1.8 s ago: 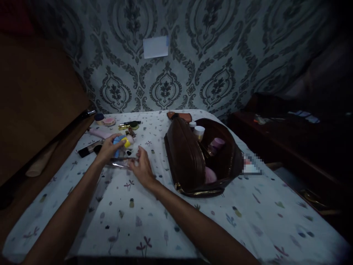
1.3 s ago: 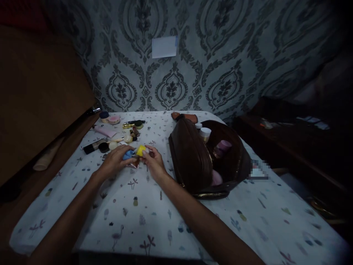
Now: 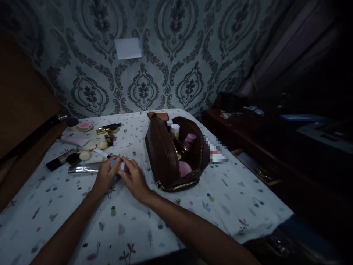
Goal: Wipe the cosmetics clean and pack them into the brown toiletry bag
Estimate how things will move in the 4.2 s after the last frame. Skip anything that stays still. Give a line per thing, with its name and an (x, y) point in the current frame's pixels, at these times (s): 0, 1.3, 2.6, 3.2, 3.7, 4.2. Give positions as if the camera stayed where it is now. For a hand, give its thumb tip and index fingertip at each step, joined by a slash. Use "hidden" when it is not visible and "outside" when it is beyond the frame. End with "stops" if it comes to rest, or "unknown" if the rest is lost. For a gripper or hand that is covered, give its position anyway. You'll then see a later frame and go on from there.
blue wiping cloth: (113, 166) (112, 167) (110, 168) (110, 177) (112, 180) (113, 182)
left hand: (120, 158)/(120, 165) (121, 161)/(121, 164) (116, 159)/(117, 162) (113, 156)/(120, 159) unknown
right hand: (119, 171)/(119, 157) (117, 168)/(120, 163) (116, 175)/(121, 160) (123, 165)/(127, 164) (113, 173)/(118, 168) (124, 169)/(123, 164)

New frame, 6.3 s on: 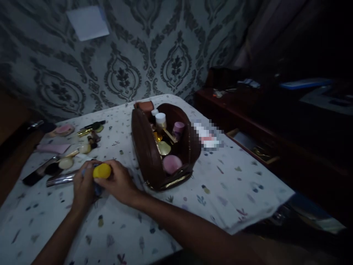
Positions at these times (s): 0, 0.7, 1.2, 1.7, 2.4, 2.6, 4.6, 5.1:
small jar with yellow lid: (102, 172) (104, 171) (96, 176) (102, 173) (101, 176) (101, 175) (89, 181) (178, 127)
blue wiping cloth: (95, 187) (99, 177) (90, 192) (87, 179) (91, 195) (91, 194) hidden (140, 160)
left hand: (92, 162)/(99, 165) (104, 174)/(105, 165) (88, 164)/(100, 169) (89, 165)/(95, 166) (94, 164)/(103, 169) (92, 163)/(101, 166) unknown
right hand: (93, 181)/(100, 167) (100, 162)/(106, 177) (91, 174)/(100, 172) (92, 176)/(103, 164) (94, 185)/(95, 169) (94, 186)/(96, 166) (77, 204)/(80, 160) (177, 133)/(177, 116)

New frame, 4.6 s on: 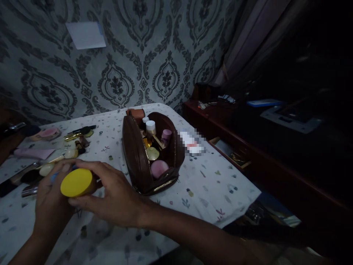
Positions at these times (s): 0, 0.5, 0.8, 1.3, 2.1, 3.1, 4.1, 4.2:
small jar with yellow lid: (78, 184) (163, 134) (166, 141) (146, 141) (141, 151) (139, 160) (148, 165) (148, 165)
blue wiping cloth: hidden (130, 164) (127, 174) stops
right hand: (65, 207)/(71, 163) (161, 139)/(162, 125) (162, 148)/(162, 136) (143, 146)/(144, 139) (144, 156)/(140, 149) (145, 164)/(141, 158) (159, 179)/(158, 182) (170, 196)/(161, 188)

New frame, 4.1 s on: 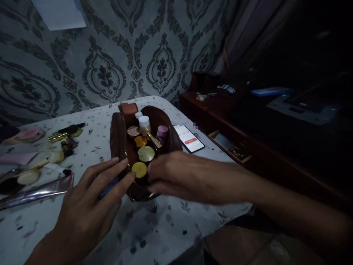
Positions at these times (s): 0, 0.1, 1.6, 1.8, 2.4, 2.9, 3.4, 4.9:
blue wiping cloth: (109, 187) (110, 187) (113, 183) (111, 184) (70, 214) (113, 189) (113, 191) (58, 183)
left hand: (112, 188)/(134, 176) (113, 188)/(134, 176) (116, 191)/(130, 174) (113, 194)/(129, 175) (78, 198)/(91, 184) (114, 191)/(137, 177) (113, 192)/(137, 178) (64, 188)/(74, 171)
right hand: (151, 190)/(151, 192) (165, 210)/(154, 199) (140, 212)/(126, 178) (143, 215)/(127, 183) (155, 167)/(147, 168) (150, 179)/(153, 177) (148, 184)/(142, 166) unknown

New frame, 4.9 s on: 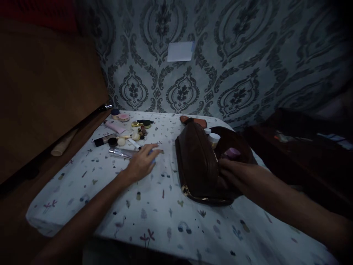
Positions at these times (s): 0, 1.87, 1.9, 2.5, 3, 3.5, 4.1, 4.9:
blue wiping cloth: (149, 153) (102, 150) (102, 150) (102, 150) (105, 152) (104, 150) (101, 155) (121, 151)
shiny silver tube: (122, 153) (122, 153) (122, 153) (132, 144) (127, 149) (129, 148) (129, 138) (127, 139)
foundation bottle with black cap: (104, 140) (112, 141) (112, 140) (110, 142) (111, 143) (113, 141) (111, 154) (130, 154)
left hand: (151, 158)/(160, 151) (108, 143)/(109, 142) (108, 143)/(108, 142) (109, 144)/(109, 142) (112, 147)/(110, 141) (114, 146)/(112, 139) (106, 158)/(110, 151) (132, 148)/(134, 144)

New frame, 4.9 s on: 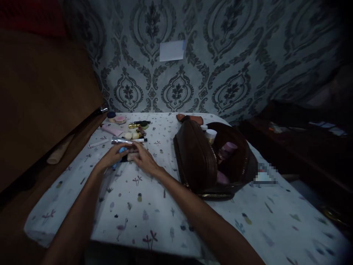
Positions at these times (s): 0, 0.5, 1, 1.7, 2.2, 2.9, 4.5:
blue wiping cloth: (120, 155) (121, 147) (134, 149) (147, 162) (134, 164) (138, 162) (144, 169)
shiny silver tube: (125, 142) (133, 135) stops
foundation bottle with black cap: (129, 157) (139, 163) (146, 169) (150, 171) (150, 165) (149, 167) (151, 176)
left hand: (130, 151)/(133, 146) (126, 147)/(127, 144) (138, 149)/(141, 144) (150, 157)/(147, 163) (142, 148)/(145, 152) (143, 150)/(142, 158) (152, 158)/(146, 166)
right hand: (133, 157)/(131, 142) (144, 169)/(140, 157) (152, 177)/(149, 164) (151, 178)/(150, 170) (153, 173)/(154, 169) (153, 169)/(153, 177) (151, 170)/(150, 163)

